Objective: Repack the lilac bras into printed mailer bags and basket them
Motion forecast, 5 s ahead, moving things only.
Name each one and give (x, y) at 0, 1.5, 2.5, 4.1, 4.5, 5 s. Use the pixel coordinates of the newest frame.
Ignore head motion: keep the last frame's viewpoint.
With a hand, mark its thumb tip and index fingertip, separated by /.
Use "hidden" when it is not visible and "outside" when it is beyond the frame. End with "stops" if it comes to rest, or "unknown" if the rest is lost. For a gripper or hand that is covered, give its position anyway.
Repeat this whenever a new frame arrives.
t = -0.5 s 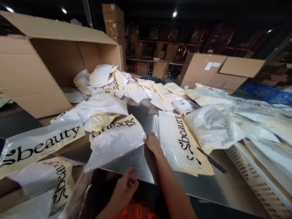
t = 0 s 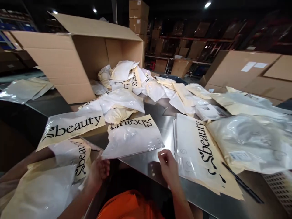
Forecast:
cream and frosted printed mailer bag: (134, 137) (122, 127) (160, 145) (147, 147) (146, 144) (145, 147)
left hand: (107, 154)/(110, 162) (156, 135)/(143, 138) (157, 149)/(160, 149) (144, 170)/(145, 167) (139, 164)/(141, 161) (103, 170)/(105, 163)

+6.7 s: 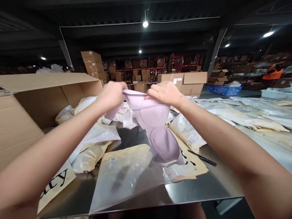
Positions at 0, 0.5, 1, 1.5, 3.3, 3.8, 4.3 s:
lilac bra: (154, 122) (157, 128) (145, 139) (140, 156) (130, 119) (142, 174) (142, 175)
left hand: (120, 96)/(126, 94) (129, 88)/(127, 90) (143, 105)/(143, 108) (128, 119)/(127, 116) unknown
right hand: (145, 96)/(151, 93) (157, 117)/(154, 106) (149, 158)/(141, 159) (166, 199)/(137, 177) (166, 143)/(164, 137) (201, 176)/(200, 169) (208, 180)/(206, 173)

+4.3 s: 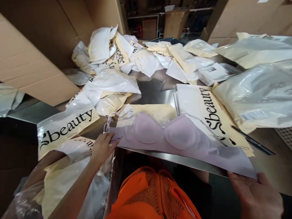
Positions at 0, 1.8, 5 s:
cream and frosted printed mailer bag: (148, 119) (148, 119) (156, 134)
lilac bra: (164, 137) (170, 140) hidden
left hand: (118, 140)/(115, 136) (132, 123)/(134, 128) (159, 153)/(153, 157)
right hand: (257, 169)/(258, 161) outside/(282, 141) unknown

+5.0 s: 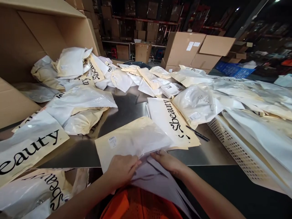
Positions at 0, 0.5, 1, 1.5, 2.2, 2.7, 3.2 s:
cream and frosted printed mailer bag: (133, 143) (145, 139) (142, 135) (142, 136) (135, 133) (137, 134) (135, 136)
lilac bra: hidden hidden (142, 150) (142, 143) hidden hidden hidden
left hand: (136, 159)/(131, 165) (131, 163)/(137, 158) (128, 152)/(130, 143) (125, 145)/(125, 137) (114, 160)/(109, 171) (129, 168)/(125, 177) (130, 172)/(124, 183)

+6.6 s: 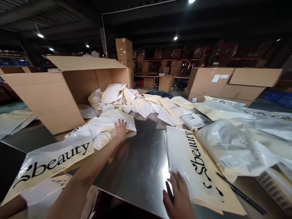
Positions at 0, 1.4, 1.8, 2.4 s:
cream and frosted printed mailer bag: (112, 122) (136, 171) (148, 183) (153, 190)
left hand: (127, 131)/(125, 124) (144, 193)/(139, 214) (93, 189)/(88, 203) (145, 168)/(140, 171)
right hand: (166, 189)/(167, 180) (168, 208)/(173, 205) (184, 200)/(197, 201) (181, 200)/(196, 188)

